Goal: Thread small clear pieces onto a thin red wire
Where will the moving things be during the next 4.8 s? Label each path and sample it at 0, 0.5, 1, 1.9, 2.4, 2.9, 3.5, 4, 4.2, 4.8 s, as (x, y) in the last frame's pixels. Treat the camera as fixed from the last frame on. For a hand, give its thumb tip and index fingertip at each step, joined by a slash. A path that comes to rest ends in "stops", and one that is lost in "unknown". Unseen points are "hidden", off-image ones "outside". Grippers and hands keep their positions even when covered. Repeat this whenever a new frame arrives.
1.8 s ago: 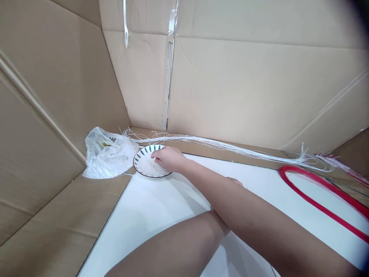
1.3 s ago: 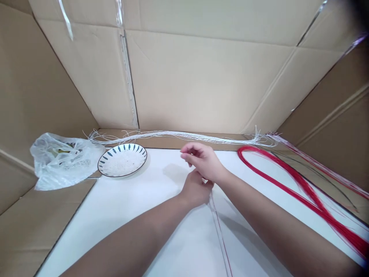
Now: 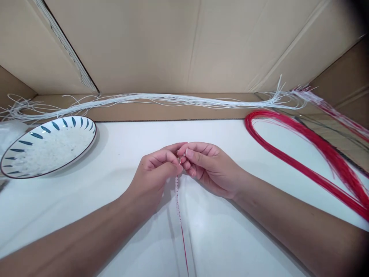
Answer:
right hand: (184, 151)/(180, 155) (182, 156)/(179, 159) (180, 159)/(179, 160) (183, 157)/(185, 159) (184, 160)/(187, 159) (182, 159)/(188, 161) (181, 160)/(189, 162) (180, 161)/(188, 163) (180, 162)/(187, 162) (182, 160)/(184, 158)

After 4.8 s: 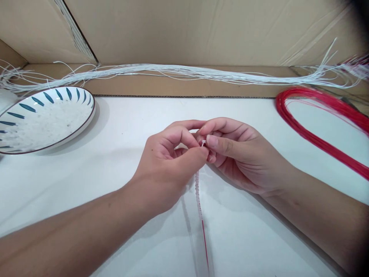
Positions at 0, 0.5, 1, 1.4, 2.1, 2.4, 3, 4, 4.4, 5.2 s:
thin red wire with clear beads: (200, 209) (200, 210) (204, 211) (208, 211) (211, 211) (216, 214) (211, 214) (215, 212) (208, 214) (218, 221)
left hand: (210, 150)/(200, 164) (209, 151)/(200, 165) (213, 153)/(209, 165) (205, 146)/(208, 153) (218, 149)/(210, 161) (213, 147)/(210, 158) (215, 153)/(207, 164) (218, 148)/(217, 158) (210, 150)/(212, 163) (215, 137)/(216, 151)
right hand: (206, 139)/(208, 136) (203, 140)/(213, 138) (204, 144)/(218, 138) (208, 141)/(221, 135) (207, 140)/(217, 134) (209, 138)/(219, 130) (206, 142)/(220, 135) (209, 132)/(227, 124) (206, 141)/(214, 126) (213, 130)/(213, 140)

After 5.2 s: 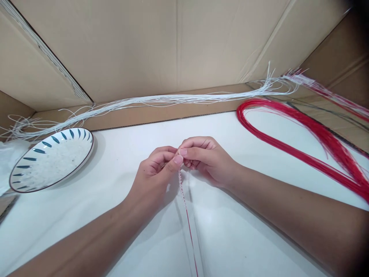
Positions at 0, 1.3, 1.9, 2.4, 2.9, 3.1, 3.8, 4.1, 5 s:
thin red wire with clear beads: (187, 215) (182, 224) (163, 203) (165, 209) (167, 202) (182, 224) (182, 215) (181, 216) (183, 213)
left hand: (182, 155)/(187, 164) (178, 155)/(173, 161) (140, 128)/(145, 125) (121, 130)/(127, 127) (143, 135)/(147, 130) (175, 143)/(176, 136) (189, 151)/(186, 146) (193, 150)/(190, 143) (191, 150)/(189, 144)
right hand: (176, 152)/(180, 158) (167, 148)/(173, 150) unknown

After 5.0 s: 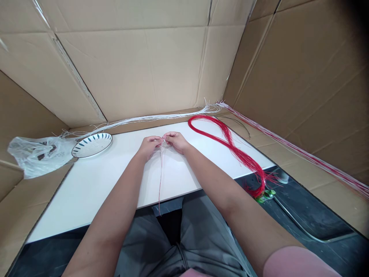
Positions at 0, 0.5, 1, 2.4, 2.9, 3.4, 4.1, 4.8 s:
thin red wire with clear beads: (161, 172) (162, 173) (162, 172) (161, 173) (160, 173) (166, 171) (175, 167) (174, 166)
right hand: (163, 135)/(162, 137) (162, 135)/(162, 137) (162, 134)/(162, 137) (162, 141)/(158, 142) (162, 141)/(159, 143) (167, 133)/(164, 136) (177, 125)/(175, 127) (165, 133)/(164, 136)

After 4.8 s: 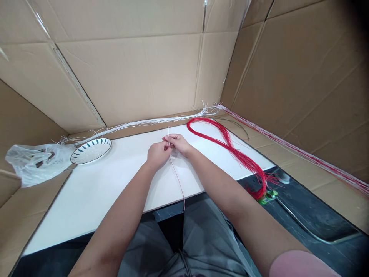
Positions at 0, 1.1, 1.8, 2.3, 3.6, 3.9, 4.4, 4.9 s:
left hand: (172, 147)/(170, 146) (170, 144)/(168, 144) (169, 139)/(168, 140) stops

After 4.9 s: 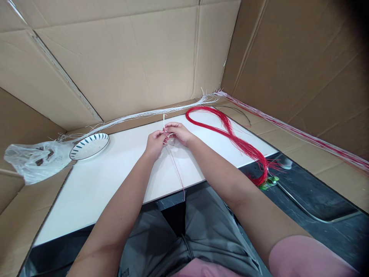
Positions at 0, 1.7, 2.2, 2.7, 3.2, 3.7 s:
right hand: (164, 129)/(164, 128) (165, 127)/(167, 126) (166, 125)/(167, 126) (166, 125)/(167, 126) (167, 124)/(167, 124) (168, 122)/(168, 123)

